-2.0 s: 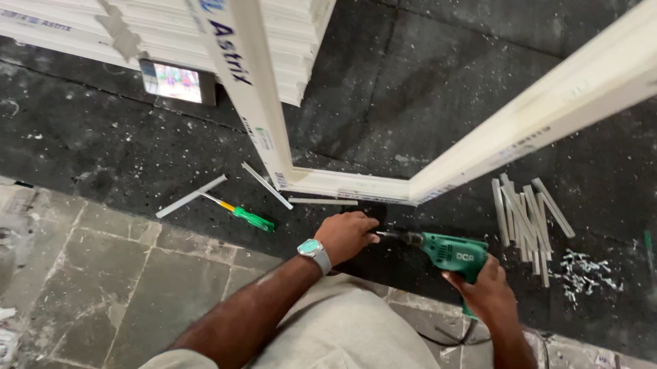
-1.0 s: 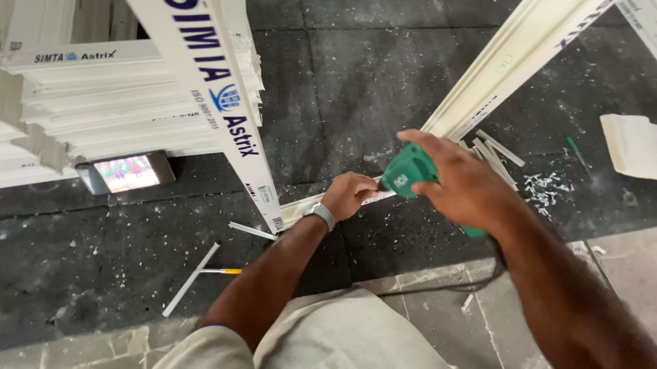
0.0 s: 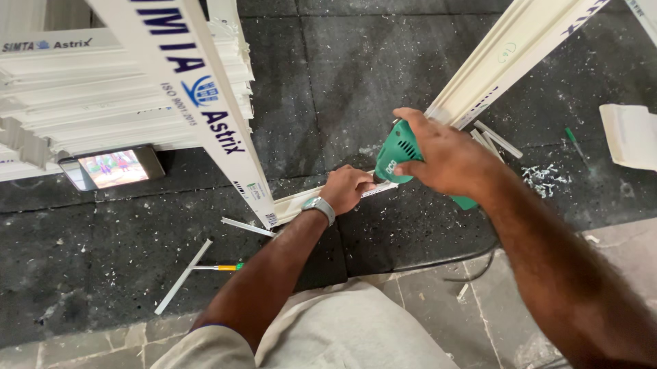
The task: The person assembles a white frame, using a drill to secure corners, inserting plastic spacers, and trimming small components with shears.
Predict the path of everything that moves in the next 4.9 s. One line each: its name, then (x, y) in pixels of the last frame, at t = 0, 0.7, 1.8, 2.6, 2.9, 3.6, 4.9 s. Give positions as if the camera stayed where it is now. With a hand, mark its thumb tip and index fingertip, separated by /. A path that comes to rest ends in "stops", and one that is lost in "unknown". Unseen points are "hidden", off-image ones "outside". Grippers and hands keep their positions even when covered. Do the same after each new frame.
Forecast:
green electric drill: (400, 156) (401, 157) (400, 158) (398, 160) (399, 161) (458, 177) (451, 221)
left hand: (372, 186)/(373, 184) (370, 191)/(366, 191) (371, 192)/(367, 193) (371, 190)/(367, 190) (371, 191)/(368, 190) (370, 189)/(365, 185) (339, 267)/(333, 260)
right hand: (396, 171)/(401, 110) (395, 166)/(401, 130) (392, 166)/(396, 133) (391, 170)/(394, 138) (393, 172)/(396, 138) (448, 187)/(456, 149) (532, 188)/(539, 186)

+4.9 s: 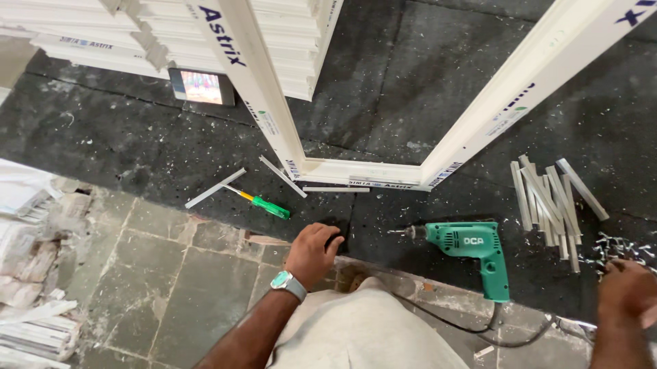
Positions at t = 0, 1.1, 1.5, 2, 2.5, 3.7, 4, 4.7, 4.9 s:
short grey strip: (337, 190) (332, 195) (327, 194) (316, 202) (345, 209) (351, 224) (365, 230) (351, 230) (370, 224)
left hand: (340, 239)/(337, 231) (311, 206)/(314, 200) (314, 209)/(314, 201) (324, 200)/(337, 206) (354, 216)/(365, 215) (328, 192)/(331, 192) (334, 219)/(345, 201) (324, 205)/(326, 198) (290, 211)/(307, 172)
right hand: (601, 254)/(613, 257) (389, 237)/(381, 231) (381, 237)/(375, 231) (388, 238)/(389, 232) (376, 237)/(385, 213) (367, 245)/(355, 247) (391, 248)/(376, 252) (372, 239)/(360, 251) (377, 240)/(367, 239)

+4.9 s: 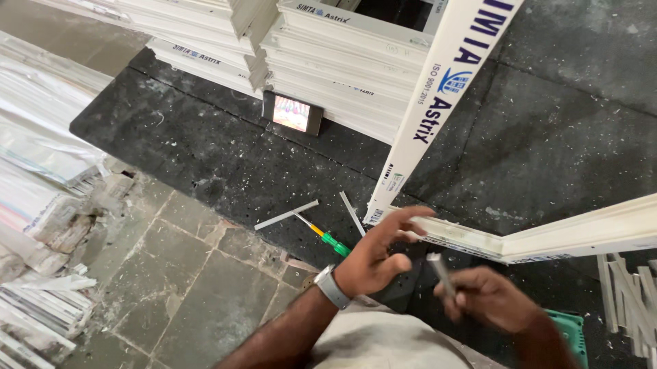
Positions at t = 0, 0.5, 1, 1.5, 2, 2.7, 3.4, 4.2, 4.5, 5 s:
green electric drill: (565, 332) (565, 332) (565, 332) (565, 332) (565, 332) (565, 332) (537, 320) (542, 295) (532, 297) (538, 301)
short grey strip: (442, 277) (430, 220) (428, 220) (427, 216) (424, 218) (437, 222) (436, 221) (437, 223) stops
small silver screw: hidden (453, 296) (453, 296) (453, 296) (453, 296) (453, 296) (442, 293) (441, 253) (449, 258) hidden
left hand: (409, 266)/(418, 224) (445, 280)/(446, 263) (420, 218)/(426, 213) (415, 218)/(423, 210) (414, 217)/(422, 212) (411, 215)/(418, 210) (418, 215)/(423, 211) stops
right hand: (452, 296)/(437, 291) (429, 218)/(428, 212) (435, 217)/(433, 212) (432, 218)/(431, 213) (433, 219)/(434, 215) (471, 242)/(474, 227) (532, 351)/(562, 319) (550, 328)/(562, 297) (544, 313)/(541, 304) (456, 290)/(456, 280)

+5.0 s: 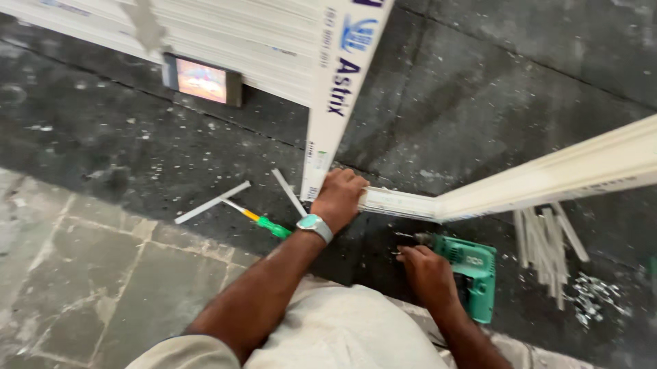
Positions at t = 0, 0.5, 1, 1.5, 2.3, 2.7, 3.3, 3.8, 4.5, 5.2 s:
green electric drill: (470, 263) (470, 263) (470, 263) (470, 263) (470, 263) (473, 266) (472, 261) (467, 259) (458, 260) (456, 263)
left hand: (363, 191)/(366, 186) (366, 192)/(368, 186) (365, 191)/(368, 184) (366, 190)/(368, 183) (364, 191)/(368, 183) (368, 191)/(365, 188) (360, 190)/(366, 182) (356, 237)/(371, 223) (227, 132)/(195, 81) (232, 134)/(204, 71)
right hand: (401, 258)/(402, 248) (396, 240)/(400, 235) (396, 236)/(399, 226) (399, 234)/(402, 230) (504, 273)/(529, 272) (498, 272)/(513, 273) (487, 265)/(494, 272) (484, 264)/(487, 273) (493, 264)/(496, 272) (493, 273)/(493, 282)

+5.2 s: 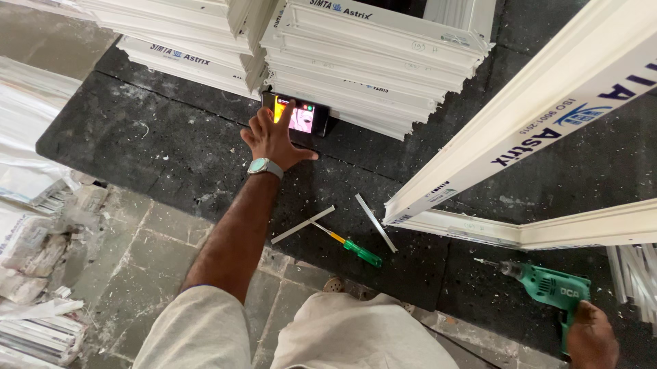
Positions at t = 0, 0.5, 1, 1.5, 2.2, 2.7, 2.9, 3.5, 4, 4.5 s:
green electric drill: (558, 289) (560, 290) (557, 275) (563, 284) (633, 274) (577, 250) (566, 242) (560, 240) stops
short grey strip: (456, 224) (456, 224) (474, 221) (461, 218) (463, 221) (464, 224) (463, 224) (464, 225) stops
small silver screw: (479, 260) (481, 260) (480, 248) (491, 243) (525, 212) hidden hidden hidden hidden hidden
left hand: (315, 161)/(292, 104) (354, 218)/(354, 216) (462, 222)/(467, 206) (450, 213)/(451, 206) (451, 216)/(454, 212) (452, 217)/(453, 213) (453, 217)/(452, 214) (454, 218)/(455, 215) (463, 216)/(460, 208) (464, 218)/(461, 210)
right hand: (585, 297)/(581, 306) (589, 298)/(589, 308) (585, 277)/(573, 291) (567, 297)/(558, 293) (642, 302)/outside (584, 269)/(616, 232) (571, 264)/(602, 225) (573, 260)/(596, 222) (568, 257)/(591, 217) (570, 256)/(595, 214)

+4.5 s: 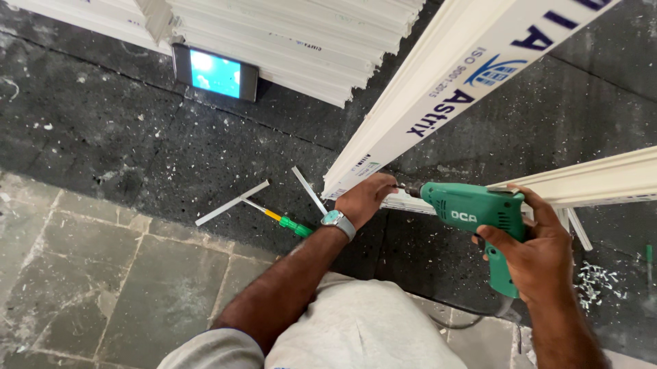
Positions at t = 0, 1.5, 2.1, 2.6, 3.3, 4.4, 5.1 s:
green electric drill: (472, 210) (463, 199) (459, 190) (459, 178) (459, 180) (463, 176) (466, 174)
left hand: (395, 190)/(394, 182) (393, 194)/(397, 182) (386, 186)/(395, 176) (384, 185)/(391, 180) stops
right hand: (483, 227)/(508, 186) (457, 220)/(488, 169) (453, 209)/(482, 153) (447, 197)/(473, 141) (449, 201)/(474, 144) (456, 197)/(480, 138) (457, 196)/(482, 138)

